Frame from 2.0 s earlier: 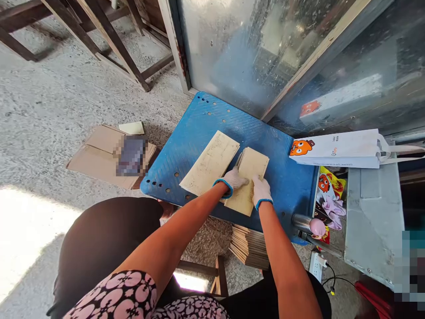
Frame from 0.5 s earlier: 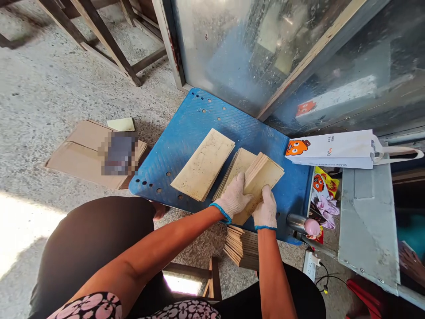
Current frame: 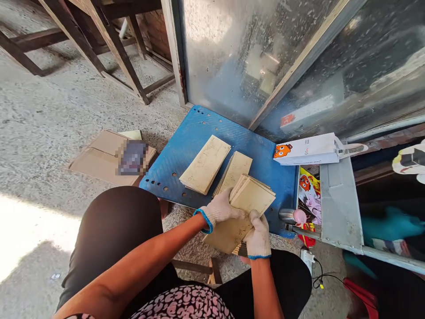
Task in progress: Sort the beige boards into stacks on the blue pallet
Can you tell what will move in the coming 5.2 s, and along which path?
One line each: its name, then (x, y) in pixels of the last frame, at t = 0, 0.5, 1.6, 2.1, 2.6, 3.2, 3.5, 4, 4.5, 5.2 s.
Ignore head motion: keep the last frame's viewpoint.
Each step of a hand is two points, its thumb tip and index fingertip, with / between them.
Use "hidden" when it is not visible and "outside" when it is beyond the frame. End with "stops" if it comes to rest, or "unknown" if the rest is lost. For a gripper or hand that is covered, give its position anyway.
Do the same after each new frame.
bundle of beige boards: (242, 213) (236, 239) (209, 236) (212, 228) (212, 225) (216, 222) stops
bundle of beige boards: (236, 171) (236, 171) (236, 171) (236, 171) (236, 171) (236, 171) (236, 171) (238, 176) (237, 177) (240, 181)
left hand: (243, 218)/(238, 193) (225, 260)/(225, 236) (188, 279)/(200, 260) unknown
right hand: (253, 212)/(252, 203) (241, 254)/(250, 222) (209, 246)/(215, 232) (213, 235)/(217, 223) (215, 233)/(219, 221) (228, 219)/(228, 218) (252, 200)/(251, 201) (250, 184)/(248, 185) (245, 178)/(241, 177) (250, 178)/(245, 179)

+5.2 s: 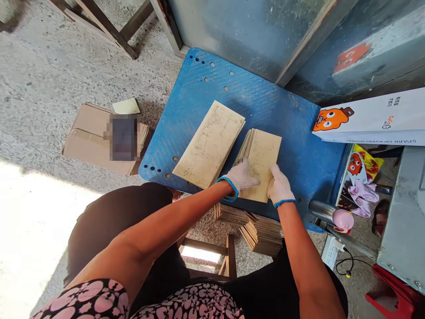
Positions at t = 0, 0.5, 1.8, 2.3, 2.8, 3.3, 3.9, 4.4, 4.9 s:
bundle of beige boards: (260, 165) (265, 171) (264, 210) (246, 261) (243, 278) (221, 235) (224, 229) (227, 227) (231, 226)
left hand: (258, 184)/(248, 165) (260, 184)/(256, 173) (267, 218)/(267, 199) (249, 292)/(253, 258) unknown
right hand: (273, 164)/(266, 163) (275, 164)/(266, 166) (284, 216)/(286, 197) (267, 290)/(266, 219) (245, 301)/(246, 264) (223, 253)/(231, 237) (223, 242)/(228, 226) (227, 238)/(228, 223) (267, 198)/(269, 195)

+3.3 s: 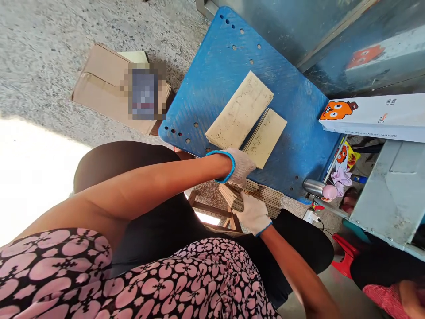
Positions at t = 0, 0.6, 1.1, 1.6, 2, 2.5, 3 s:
bundle of beige boards: (232, 197) (232, 194) (236, 191) (242, 190) stops
left hand: (243, 192)/(246, 179) (238, 187)/(245, 179) (238, 185)/(244, 180) (250, 180)/(253, 170) (253, 160)/(247, 147) (253, 156)/(246, 146) (253, 154)/(246, 146)
right hand: (235, 210)/(240, 199) (231, 204)/(235, 192) (237, 200)/(237, 189) (277, 168)/(277, 167) (275, 154)/(274, 155) (268, 152)/(263, 151) (268, 152)/(263, 151)

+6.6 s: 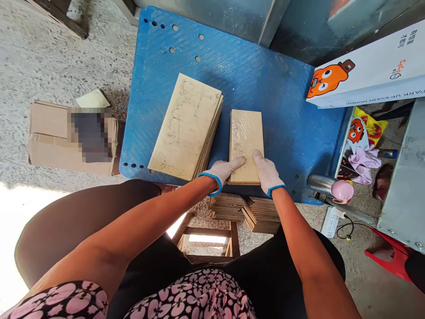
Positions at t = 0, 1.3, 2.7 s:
bundle of beige boards: (246, 147) (258, 181) (240, 290)
left hand: (247, 161)/(244, 165) (263, 179)/(261, 164) unknown

